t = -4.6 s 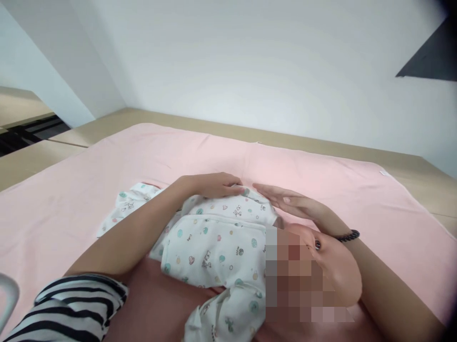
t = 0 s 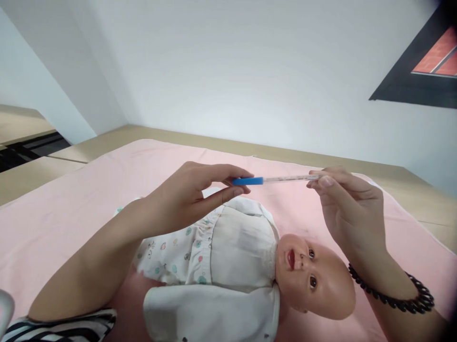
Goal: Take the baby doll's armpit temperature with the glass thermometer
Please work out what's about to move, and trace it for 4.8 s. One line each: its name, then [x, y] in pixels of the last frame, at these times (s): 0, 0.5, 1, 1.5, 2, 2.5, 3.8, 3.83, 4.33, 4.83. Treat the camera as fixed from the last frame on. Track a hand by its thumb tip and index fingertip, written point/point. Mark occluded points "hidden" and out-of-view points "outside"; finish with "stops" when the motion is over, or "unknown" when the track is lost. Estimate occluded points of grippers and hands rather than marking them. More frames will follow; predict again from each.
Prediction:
glass thermometer with blue tip: [276, 180] [264, 175] [267, 169] [269, 175] [262, 171] [266, 174] [322, 140] [343, 138] [269, 187] [267, 190]
white patterned baby shirt: [220, 266] [220, 266] [220, 266] [220, 266] [220, 266] [220, 266] [220, 266] [220, 266] [219, 256] [219, 254]
left hand: [243, 193]/[254, 179] [198, 163]/[214, 201] [222, 176]/[237, 163] [208, 166]/[217, 193] [219, 172]/[231, 163] [210, 164]/[220, 179] [215, 155]/[219, 152] [216, 156]/[219, 155] [214, 190]/[209, 192] [209, 190]/[208, 188]
right hand: [316, 181]/[317, 180] [340, 180]/[333, 207] [331, 187]/[329, 169] [332, 186]/[324, 200] [325, 188]/[322, 174] [324, 189]/[318, 196] [343, 156]/[345, 150] [340, 155]/[341, 152] [283, 192]/[285, 192] [273, 215]/[258, 210]

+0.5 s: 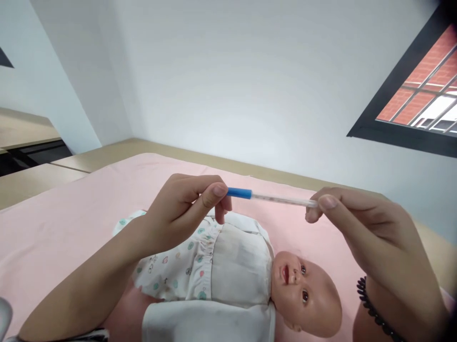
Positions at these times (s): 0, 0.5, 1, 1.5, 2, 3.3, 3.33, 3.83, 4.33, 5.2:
glass thermometer with blue tip: [270, 199] [270, 194] [272, 199] [267, 195] [270, 198] [308, 172] [323, 172] [265, 207] stops
left hand: [227, 188]/[230, 215] [237, 196]/[248, 188] [231, 190]/[231, 209] [236, 194]/[244, 187] [233, 188]/[235, 198] [226, 177]/[229, 175] [225, 178]/[227, 177] [214, 207]/[209, 208] [210, 206]/[209, 204] unknown
right hand: [318, 204]/[316, 224] [314, 209]/[312, 196] [314, 209]/[309, 218] [309, 210]/[308, 199] [309, 210]/[305, 215] [324, 185]/[325, 181] [322, 184]/[324, 181] [277, 212]/[279, 212] [270, 233]/[256, 228] outside

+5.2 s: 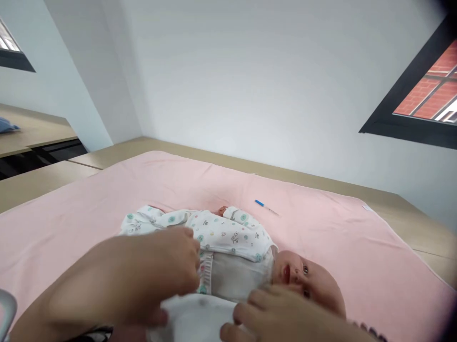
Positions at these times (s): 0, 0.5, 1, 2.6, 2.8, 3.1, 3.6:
white patterned baby shirt: [220, 268] [224, 269] [227, 271] [221, 275] [221, 274] [219, 275] [219, 277]

